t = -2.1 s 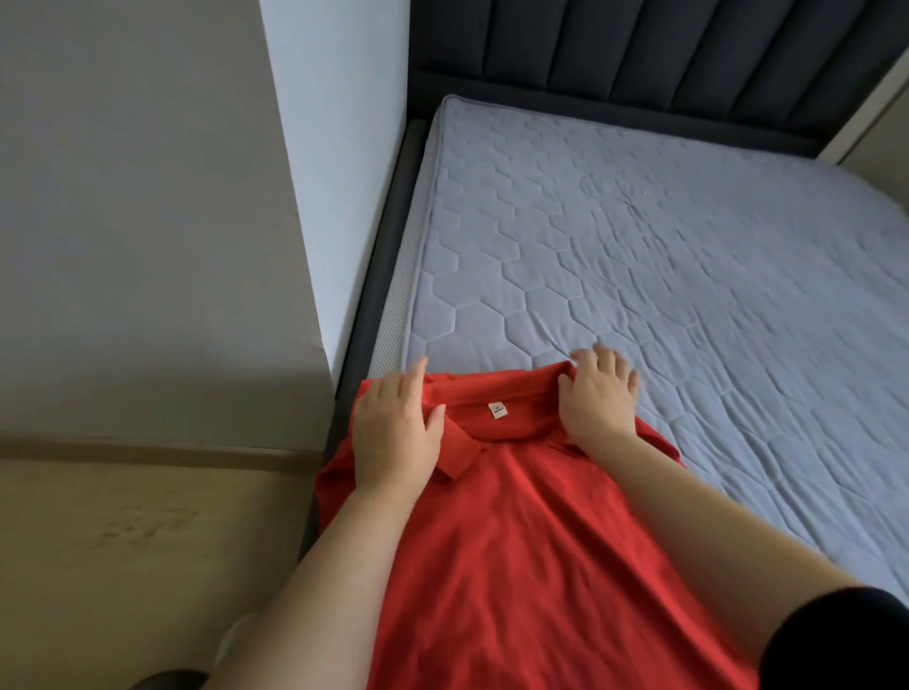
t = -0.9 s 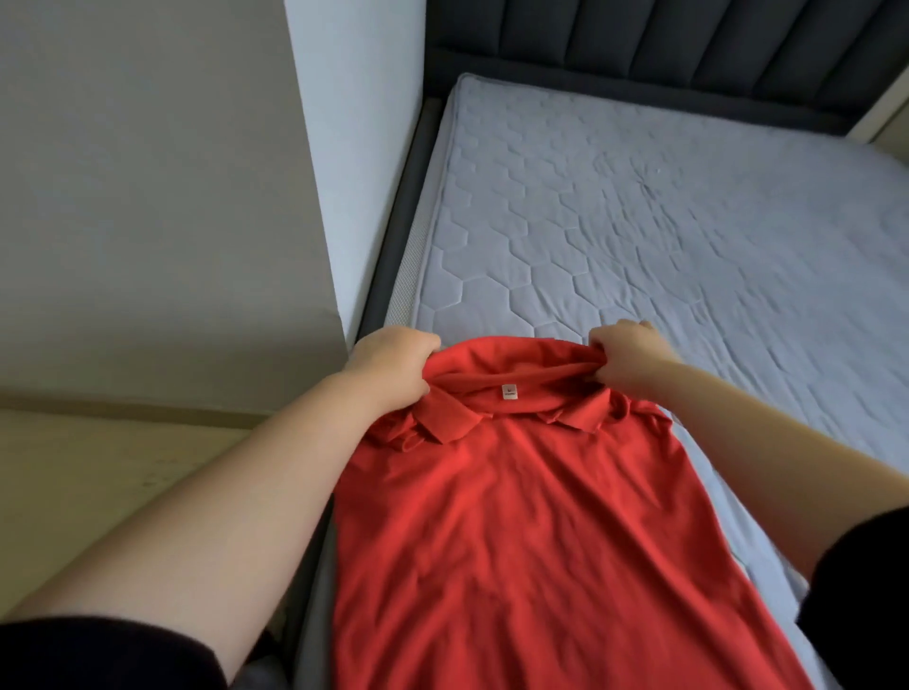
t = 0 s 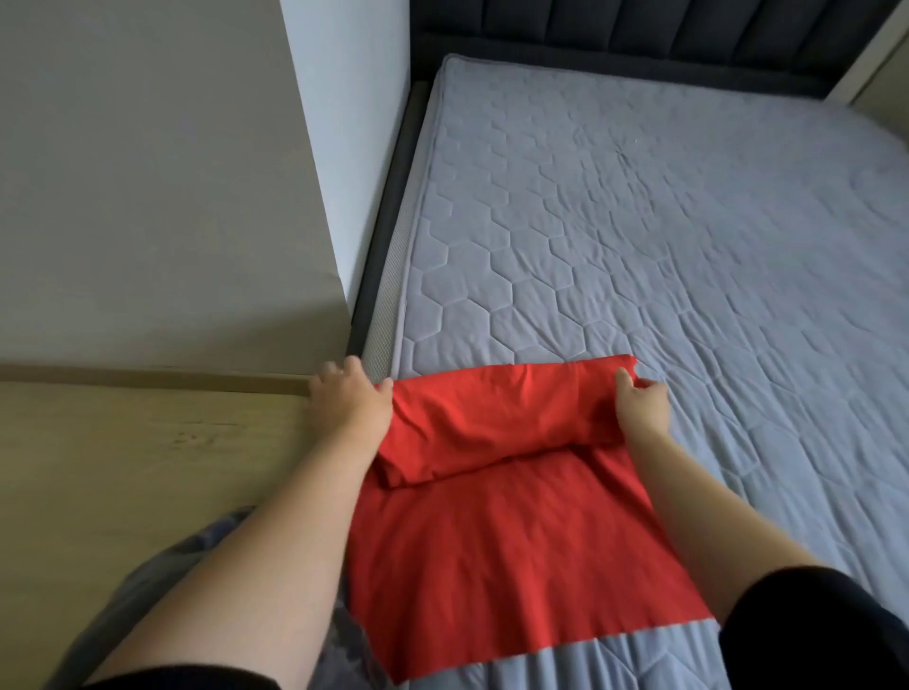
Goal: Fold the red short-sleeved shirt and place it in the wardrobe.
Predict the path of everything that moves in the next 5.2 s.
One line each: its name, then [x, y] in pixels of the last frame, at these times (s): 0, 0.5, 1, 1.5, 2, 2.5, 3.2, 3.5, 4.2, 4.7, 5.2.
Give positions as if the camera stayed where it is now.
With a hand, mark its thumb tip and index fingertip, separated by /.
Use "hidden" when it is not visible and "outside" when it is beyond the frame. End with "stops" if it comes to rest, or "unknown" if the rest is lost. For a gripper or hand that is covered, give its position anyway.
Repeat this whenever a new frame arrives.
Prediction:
red short-sleeved polo shirt: [511, 505] [503, 504] [511, 507] [506, 502] [518, 508] [524, 502] [511, 440] [508, 454] stops
left hand: [385, 378]/[354, 370] [362, 388]/[350, 386] [446, 450]/[443, 403] [427, 421]/[415, 383] [413, 431]/[399, 401] [396, 410]/[395, 387] [375, 406]/[381, 389] [356, 477]/[372, 466] [472, 494]/[480, 435] [471, 527]/[481, 467] [474, 510]/[470, 501]
right hand: [621, 372]/[624, 390] [642, 383]/[650, 394] [584, 430]/[602, 398] [566, 413]/[545, 354] [577, 413]/[570, 376] [611, 405]/[601, 393] [639, 391]/[640, 375] [642, 493]/[641, 458] [649, 385]/[651, 410] [700, 439]/[686, 466] [700, 458]/[681, 478]

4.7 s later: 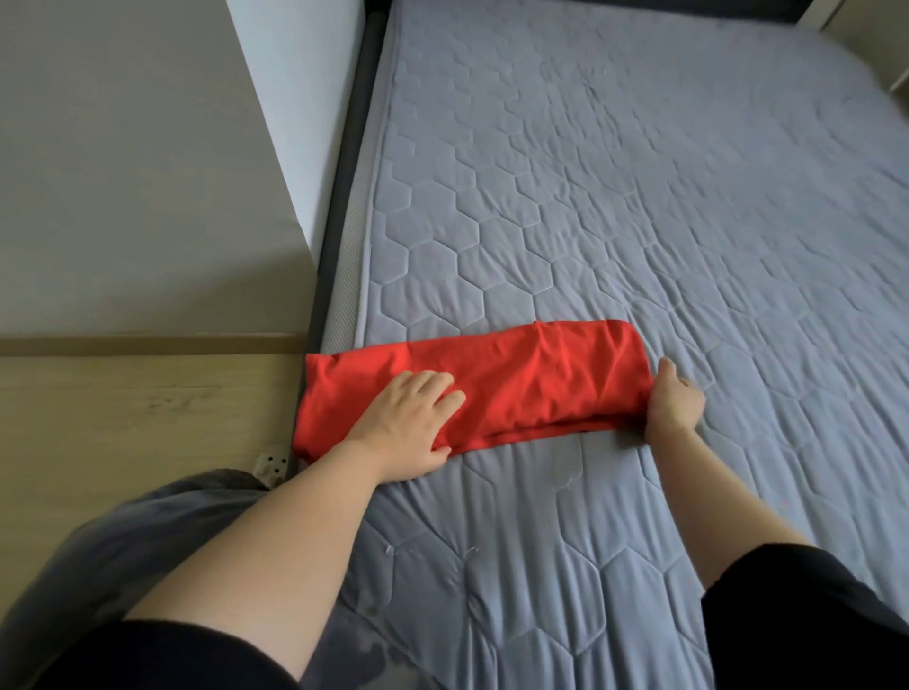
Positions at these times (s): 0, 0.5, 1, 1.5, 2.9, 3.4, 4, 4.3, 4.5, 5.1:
red short-sleeved polo shirt: [480, 390] [480, 392] [480, 397] [481, 397] [496, 392] [495, 392] [494, 394] [497, 392] [496, 390] [396, 390]
left hand: [444, 455]/[452, 400] [446, 439]/[443, 432] [417, 342]/[412, 333] [396, 344]/[371, 357] [315, 344]/[312, 382] [321, 368]/[309, 393] [320, 458]/[306, 454] [360, 382]/[357, 386] [363, 412]/[352, 405] [247, 382]/[242, 368]
right hand: [660, 362]/[647, 388] [660, 381]/[643, 401] [603, 317]/[597, 310] [618, 330]/[628, 352] [408, 383]/[422, 357] [413, 386]/[422, 358] [411, 387]/[422, 360] [412, 386]/[422, 359] [410, 379]/[420, 346] [317, 395]/[334, 363]

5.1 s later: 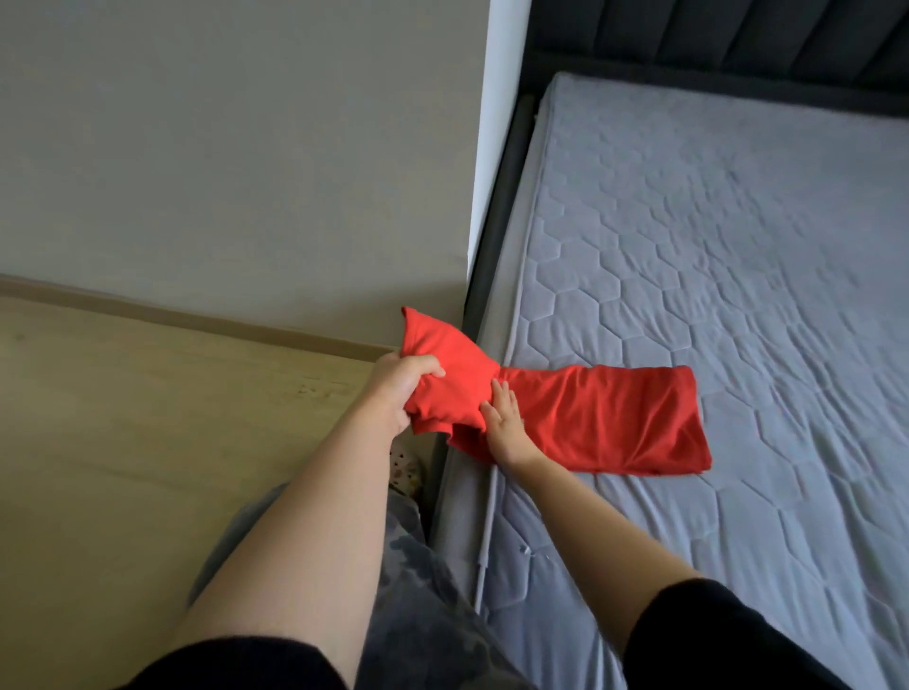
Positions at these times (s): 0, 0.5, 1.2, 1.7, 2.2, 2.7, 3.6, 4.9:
red short-sleeved polo shirt: [554, 410] [551, 410] [540, 392] [580, 403] [596, 411] [587, 396] [588, 445] [590, 455]
left hand: [443, 377]/[442, 365] [479, 374]/[477, 362] [484, 367]/[492, 351] [557, 389]/[569, 356] [588, 414]/[586, 369] [561, 391]/[553, 353] [560, 415]/[518, 422] [528, 396]/[518, 399]
right hand: [480, 402]/[492, 378] [598, 387]/[608, 376] [528, 366]/[480, 377] [671, 355]/[623, 379] [660, 416]/[651, 422] [614, 400]/[611, 394] [632, 410]/[621, 430] [636, 407]/[668, 423]

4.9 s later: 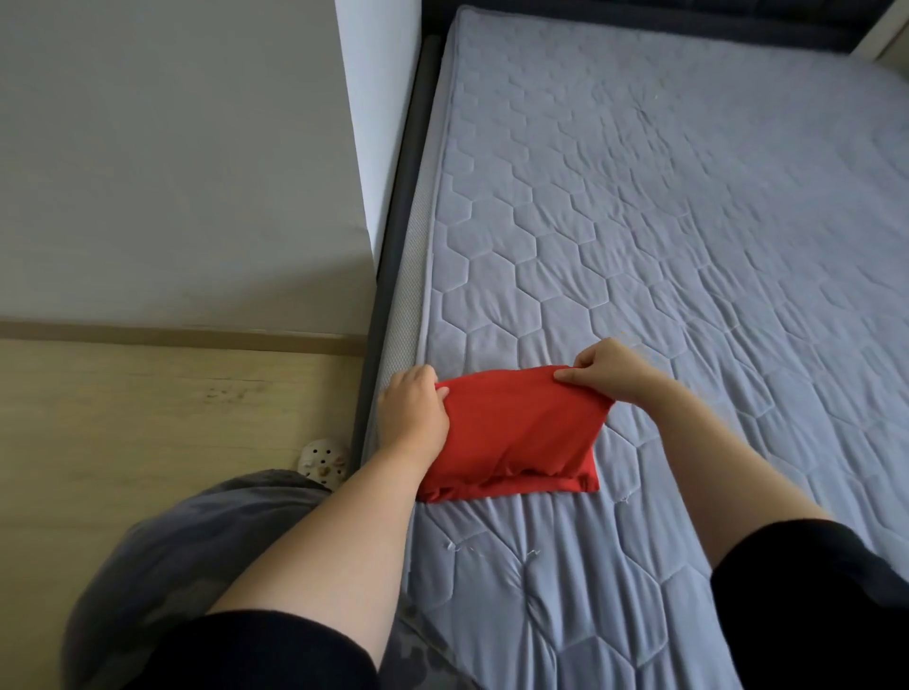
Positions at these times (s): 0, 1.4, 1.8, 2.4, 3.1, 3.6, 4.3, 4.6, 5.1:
red short-sleeved polo shirt: [511, 431] [509, 431] [506, 435] [492, 439] [494, 435] [489, 438] [496, 441] [474, 403] [44, 357]
left hand: [441, 379]/[432, 382] [502, 412]/[494, 371] [503, 422]/[497, 376] [446, 398]/[434, 369] [407, 399]/[417, 397] [392, 395]/[394, 397] [418, 400]/[389, 373] [413, 387]/[383, 353] outside
right hand: [554, 374]/[586, 387] [570, 412]/[577, 429] [604, 432]/[601, 418] [556, 404]/[571, 390] [556, 390]/[584, 387] [422, 384]/[429, 385] [461, 365]/[489, 386] [426, 322]/[460, 337] outside

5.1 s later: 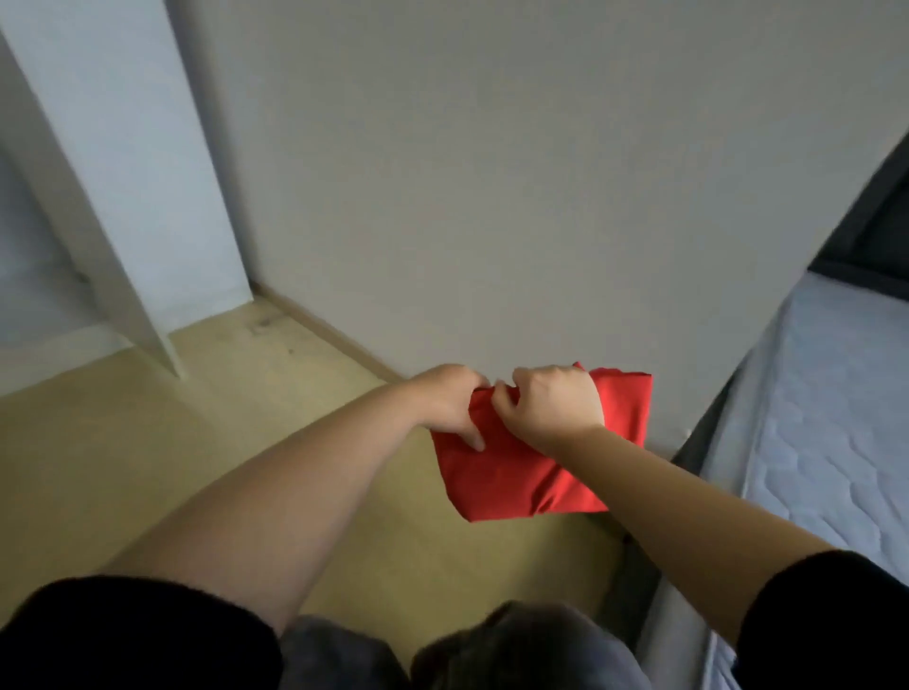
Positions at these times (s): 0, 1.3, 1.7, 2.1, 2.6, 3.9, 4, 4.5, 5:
red short-sleeved polo shirt: [540, 455] outside outside outside outside outside outside outside outside
white wardrobe door with black knob: [71, 213] [71, 213] [71, 213] [71, 213] [71, 213] [71, 213] [71, 213] [71, 213] outside
right hand: [508, 395]/[536, 412] outside outside outside outside outside outside outside outside

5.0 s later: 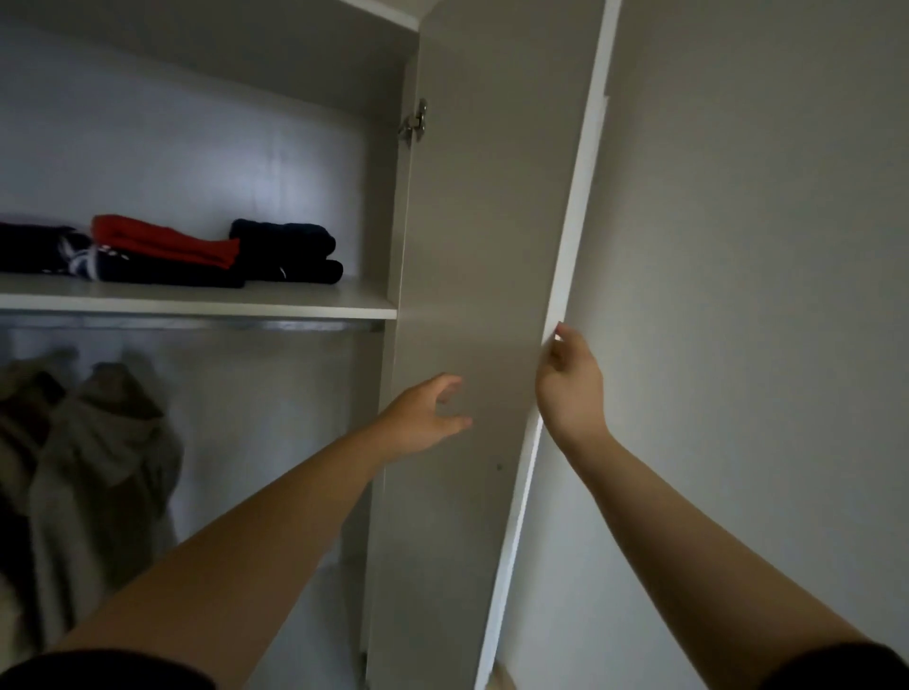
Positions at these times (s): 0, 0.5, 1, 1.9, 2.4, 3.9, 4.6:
white wardrobe door with black knob: [476, 341] [354, 359] [287, 352] [266, 332] [294, 338] stops
left hand: [469, 419]/[461, 378] [295, 484]/[285, 469] [169, 411]/[172, 411] [58, 412]/[77, 404] outside [115, 406]/[122, 413] [144, 349]/[148, 331]
right hand: [547, 364]/[543, 325] [348, 403]/[305, 354] [208, 387]/[180, 331] [160, 367]/[141, 339] outside [182, 381]/[182, 373] [184, 364]/[179, 339]

